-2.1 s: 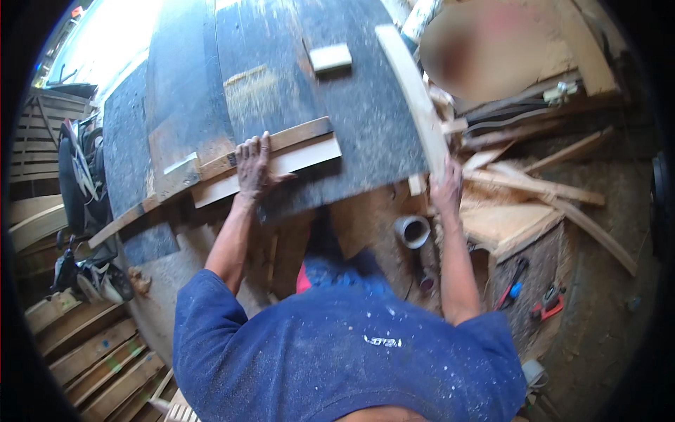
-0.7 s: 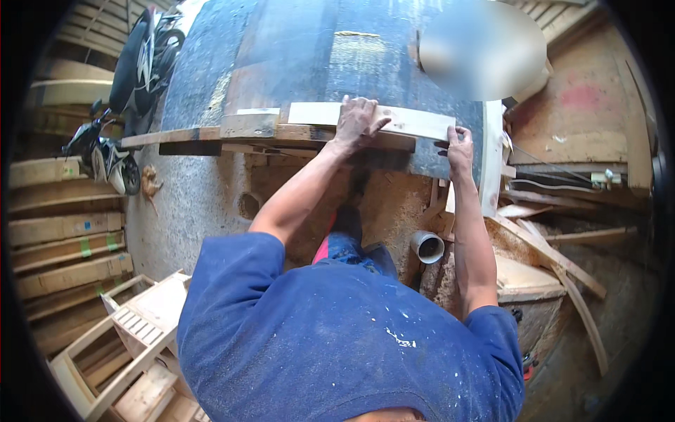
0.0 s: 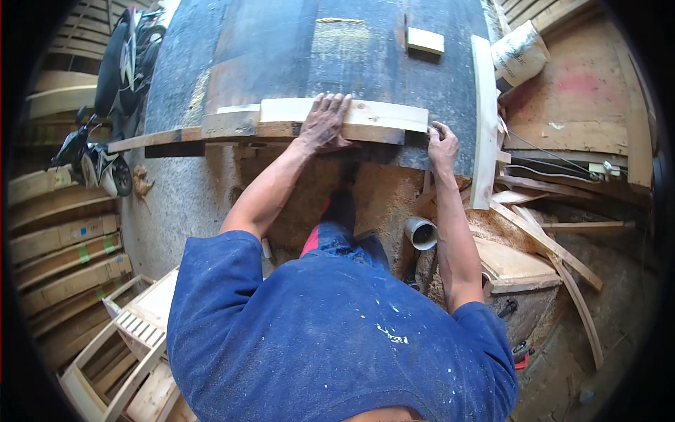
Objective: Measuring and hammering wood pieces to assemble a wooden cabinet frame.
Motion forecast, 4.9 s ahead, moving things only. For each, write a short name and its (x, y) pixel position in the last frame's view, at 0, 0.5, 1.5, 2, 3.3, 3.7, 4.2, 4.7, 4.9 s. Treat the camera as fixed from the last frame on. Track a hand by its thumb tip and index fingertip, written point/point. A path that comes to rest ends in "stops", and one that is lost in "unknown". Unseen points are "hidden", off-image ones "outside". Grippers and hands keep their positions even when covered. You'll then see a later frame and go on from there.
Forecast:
pale wooden plank: (344, 112) (350, 64) (342, 43) (323, 97) (217, 65) stops
pale wooden plank: (485, 121) (492, 87) (492, 104) (474, 176) (281, 165) (311, 159) (316, 158) (311, 156) (328, 138)
saw sled with wooden fence: (243, 127) (252, 76) (257, 57) (242, 122) (242, 122) (242, 122) (242, 122) (242, 122) (245, 110)
left hand: (356, 145)/(347, 95) (359, 94)/(350, 48) (363, 71)/(351, 28) (354, 98)/(348, 86) (329, 148)/(343, 124) (337, 161)/(332, 112) (342, 162)/(334, 112) (342, 163)/(334, 112) (343, 149)/(336, 100)
right hand: (435, 129)/(435, 123) (489, 176)/(500, 167) (475, 195)/(494, 192) (471, 251)/(491, 238) (408, 167)/(414, 141) (417, 168)/(430, 138) (423, 169)/(427, 141) (424, 169)/(438, 139) (425, 188)/(448, 165)

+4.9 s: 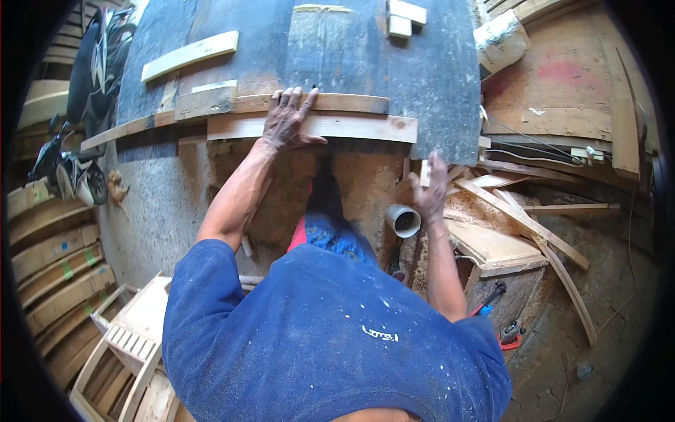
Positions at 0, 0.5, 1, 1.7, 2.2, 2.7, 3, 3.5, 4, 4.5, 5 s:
pale wooden plank: (314, 127) (317, 53) (320, 37) (305, 66) (295, 135) (325, 138) (372, 101) (339, 97) (333, 99) (332, 63) (333, 45)
saw sled with wooden fence: (219, 103) (233, 31) (239, 12) (232, 39) (218, 119) (214, 120) (214, 120) (214, 120) (215, 119) (221, 74) (227, 53)
left hand: (323, 139)/(316, 88) (326, 60)/(320, 16) (327, 40)/outside (326, 72)/(319, 26) (289, 147)/(310, 127) (337, 131)/(301, 120) (358, 100)/(333, 73) (339, 112)/(319, 81) (329, 135)/(314, 82) (332, 87)/(317, 41) (332, 64)/(319, 23)
right hand: (411, 175)/(434, 152) (372, 223)/(389, 196) (365, 216)/(384, 194) (373, 225)/(393, 199) (371, 245)/(389, 219) (367, 231)/(380, 200) (459, 123)/(452, 121) (424, 110)/(427, 106) (431, 119)/(430, 109) (432, 161)/(440, 147) (397, 205)/(406, 188)

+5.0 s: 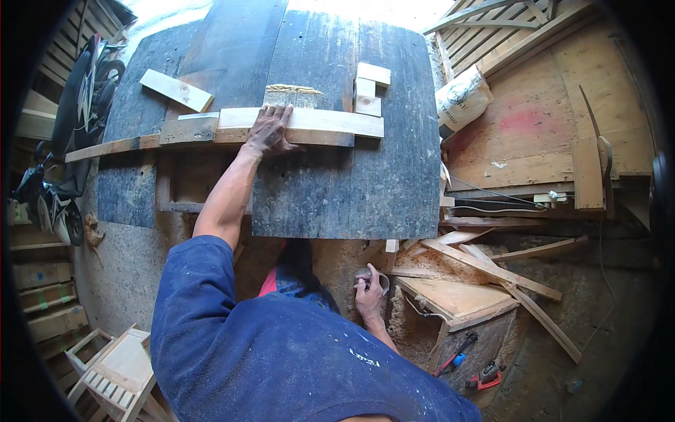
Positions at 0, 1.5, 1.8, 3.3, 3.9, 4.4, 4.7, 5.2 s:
pale wooden plank: (176, 90) (176, 90) (176, 90) (158, 109) (394, 266) (475, 392) (478, 378) (464, 367)
pale wooden plank: (303, 119) (267, 196) (358, 228) (462, 371) (462, 371) (462, 371) (462, 371) hidden
saw sled with wooden fence: (202, 133) (321, 350) stops
left hand: (300, 148)/(289, 104) (289, 213)/(289, 204) (373, 304)/(370, 300) (162, 144)/(167, 138) (317, 293)/(325, 299) (309, 290)/(304, 288) (279, 309)/(273, 307) (321, 308)/(315, 304)
right hand: (362, 280)/(370, 264) (363, 319)/(375, 304) (356, 341)/(390, 328) (355, 337)/(373, 331) (373, 331)/(384, 299) (445, 392)/(449, 391) (450, 378)/(464, 382) (439, 371)/(452, 374)

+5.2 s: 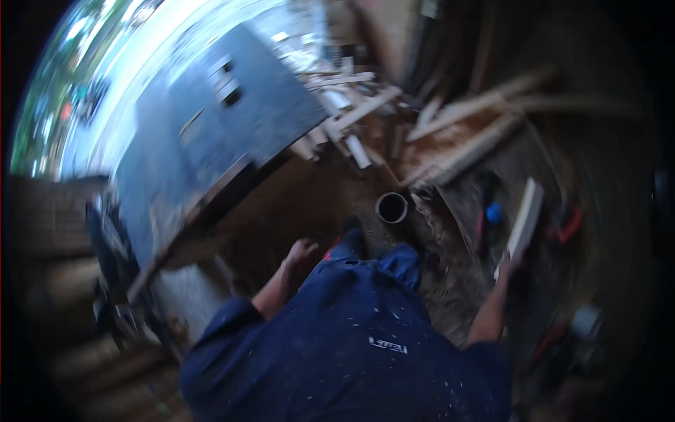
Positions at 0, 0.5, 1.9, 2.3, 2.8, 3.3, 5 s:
pale wooden plank: (523, 225) (521, 230) hidden hidden (527, 209) (527, 209) hidden
blue tape measure: (494, 213) (494, 213) (494, 213) (494, 213) (494, 213) (494, 213) outside
left hand: (317, 246)/(315, 248) (335, 294)/(332, 297) (307, 266)/(312, 268) (337, 282)/(337, 282) (368, 303)/(379, 308) (398, 362)/(401, 358) outside
right hand: (506, 249)/(525, 245) (514, 243)/(530, 239) (435, 16)/(436, 17) (451, 91)/(451, 82) (454, 185)/(445, 178) (423, 198)/(414, 192) outside

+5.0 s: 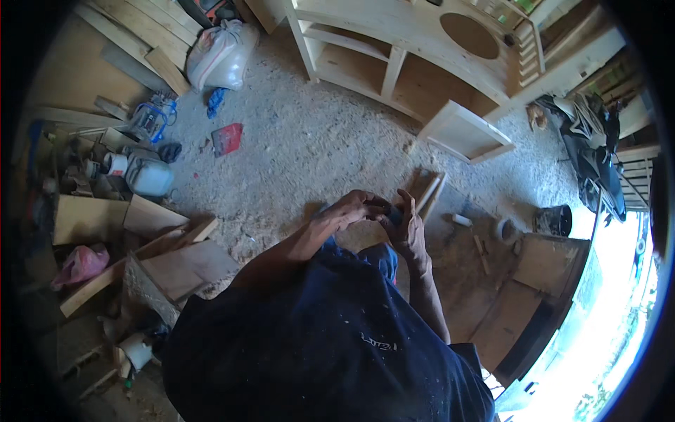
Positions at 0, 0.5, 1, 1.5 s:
blue tape measure: (391, 215) (419, 110) (380, 66) (359, 63)
left hand: (389, 212)/(392, 207) (315, 70)/(316, 70) (308, 41)/(309, 39) (305, 35)/(307, 33)
right hand: (382, 217)/(404, 191) (416, 121)/(413, 109) (411, 81)/(412, 80) (411, 71)/(414, 69)

